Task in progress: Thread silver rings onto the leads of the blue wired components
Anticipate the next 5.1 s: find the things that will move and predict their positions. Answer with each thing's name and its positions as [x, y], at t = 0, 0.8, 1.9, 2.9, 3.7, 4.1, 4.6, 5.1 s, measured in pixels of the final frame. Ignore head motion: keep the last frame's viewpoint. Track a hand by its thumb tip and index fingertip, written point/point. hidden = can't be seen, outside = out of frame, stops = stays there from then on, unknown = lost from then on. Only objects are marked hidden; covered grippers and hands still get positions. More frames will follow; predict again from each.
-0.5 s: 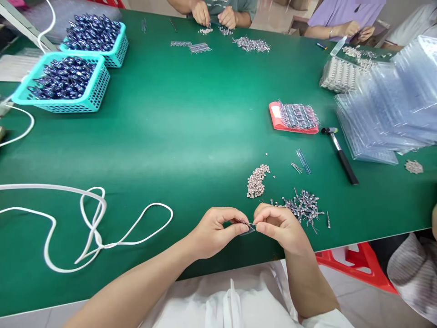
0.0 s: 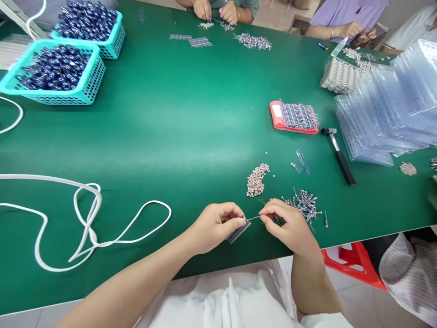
bunch of blue wired components: [238, 231] [235, 220] [234, 216] [233, 216] [233, 216] [241, 217] [241, 222] [245, 227]
handful of dark blue components: [277, 220] hidden [275, 213] hidden hidden [262, 219] [266, 218] [268, 220]
left hand: [247, 221]/[244, 226] [244, 209]/[239, 214] [240, 204]/[236, 208] [239, 204]/[236, 208] [239, 205]/[236, 209] [245, 220]/[244, 223] [243, 223]/[245, 225] [245, 229]/[250, 230]
right hand: [264, 217]/[261, 221] [260, 197]/[255, 197] [267, 205]/[261, 199] [255, 208]/[252, 208] [252, 206]/[252, 210] [253, 209]/[250, 213] [255, 208]/[254, 208] [257, 210]/[255, 209]

